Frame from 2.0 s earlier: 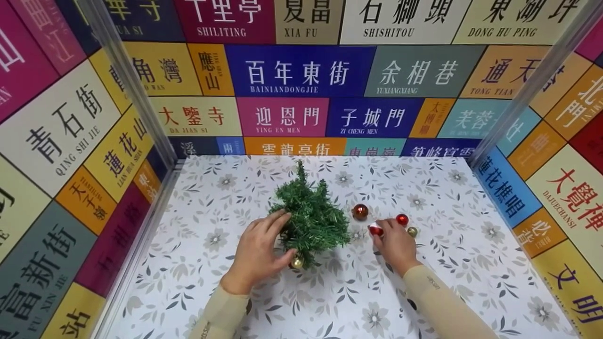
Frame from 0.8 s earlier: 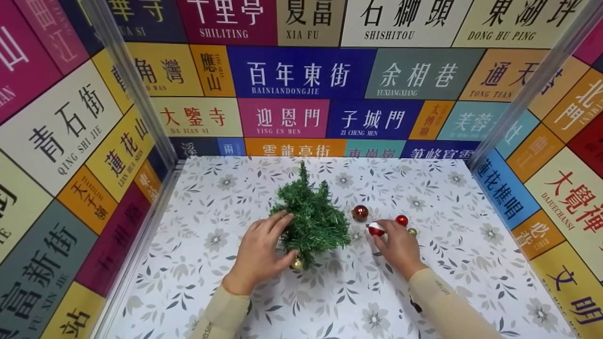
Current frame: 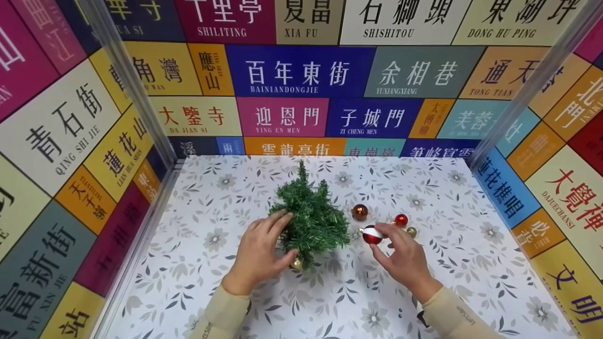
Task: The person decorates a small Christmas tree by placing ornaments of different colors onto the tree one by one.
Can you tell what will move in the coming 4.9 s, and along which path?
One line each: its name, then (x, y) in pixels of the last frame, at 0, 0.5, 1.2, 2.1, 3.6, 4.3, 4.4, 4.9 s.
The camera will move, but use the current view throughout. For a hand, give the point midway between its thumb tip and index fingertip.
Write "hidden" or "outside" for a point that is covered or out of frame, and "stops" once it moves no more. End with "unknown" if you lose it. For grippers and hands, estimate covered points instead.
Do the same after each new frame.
red and white ball ornament: (372, 234) (363, 241) (350, 251) (339, 254) (340, 257) (334, 266) stops
left hand: (300, 226) (300, 227) (302, 227) (310, 233) (318, 249) stops
right hand: (380, 232) (371, 238) (360, 248) (348, 251) (348, 253) (341, 260) stops

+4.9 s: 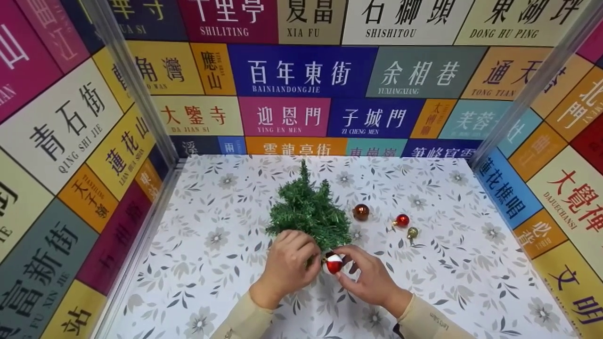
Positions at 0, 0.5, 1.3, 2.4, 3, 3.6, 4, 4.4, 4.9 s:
red and white ball ornament: (334, 264) (327, 269) (325, 272) (326, 259) stops
left hand: (324, 248) (323, 248) (324, 248) (321, 238) (320, 241) (320, 232) (319, 227) stops
right hand: (340, 258) (338, 256) (334, 254) (339, 235) (338, 242) (338, 242) (344, 242) (366, 245) (388, 238)

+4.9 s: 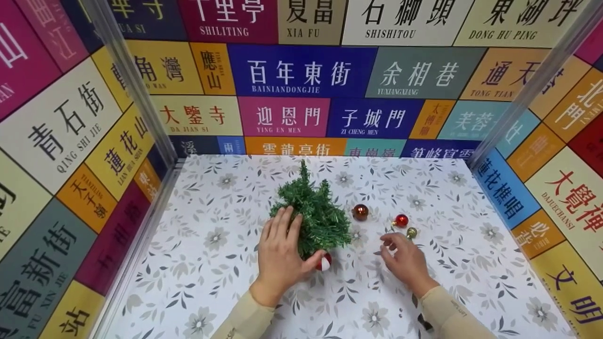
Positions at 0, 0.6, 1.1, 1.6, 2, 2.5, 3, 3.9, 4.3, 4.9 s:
red and white ball ornament: (323, 262) (323, 262) (323, 262) (323, 262) (323, 262) (318, 264) (312, 266) (301, 268) (297, 268) (293, 268)
left hand: (317, 228) (316, 228) (315, 228) (315, 228) (315, 228) (313, 228) (308, 229) (301, 229) (298, 229) (297, 228)
right hand: (388, 239) (417, 223) (414, 224) stops

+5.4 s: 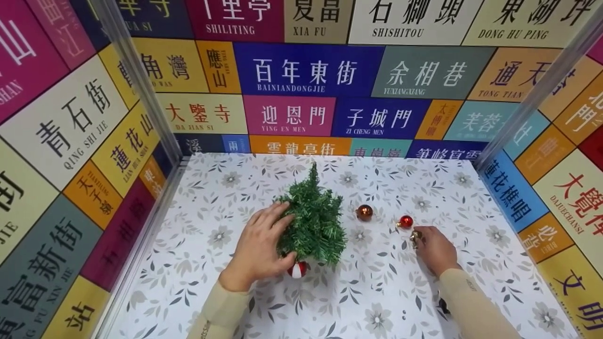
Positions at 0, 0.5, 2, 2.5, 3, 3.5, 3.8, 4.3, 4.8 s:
small gold ball ornament: (416, 234) (417, 236) (352, 246) (346, 253) (345, 253) (343, 255) (342, 256) (343, 267) (341, 274)
left hand: (301, 228) (301, 228) (302, 228) (304, 228) (304, 228) (313, 230) (331, 247) (332, 260) (335, 261)
right hand: (421, 230) (421, 229) (357, 242) (351, 247) (350, 248) (348, 250) (348, 251) (349, 261) (347, 270)

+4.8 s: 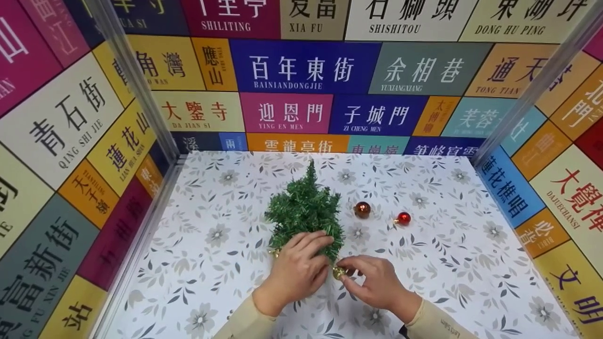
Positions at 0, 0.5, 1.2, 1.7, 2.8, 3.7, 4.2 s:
left hand: (333, 258) (333, 257) (335, 256) (332, 254) (330, 248) (333, 243) (331, 241)
right hand: (345, 267) (344, 266) (338, 264) (346, 258) (343, 256) stops

